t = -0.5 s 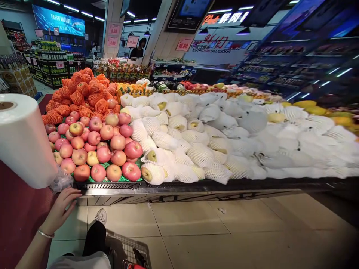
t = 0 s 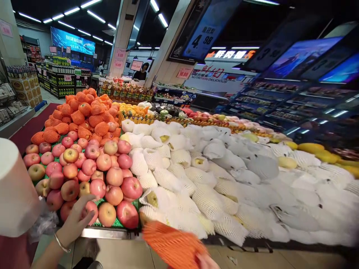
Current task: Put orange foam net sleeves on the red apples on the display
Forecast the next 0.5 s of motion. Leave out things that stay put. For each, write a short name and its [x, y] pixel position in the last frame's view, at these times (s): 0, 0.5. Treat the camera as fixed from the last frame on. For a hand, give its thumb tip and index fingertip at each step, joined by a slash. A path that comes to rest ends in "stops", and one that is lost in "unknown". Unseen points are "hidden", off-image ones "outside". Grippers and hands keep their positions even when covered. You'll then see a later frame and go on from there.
orange foam net sleeve: [174, 245] [112, 171]
left hand: [95, 209]/[99, 198] [98, 170]/[96, 167]
right hand: [177, 227]/[173, 219] [121, 179]/[115, 173]

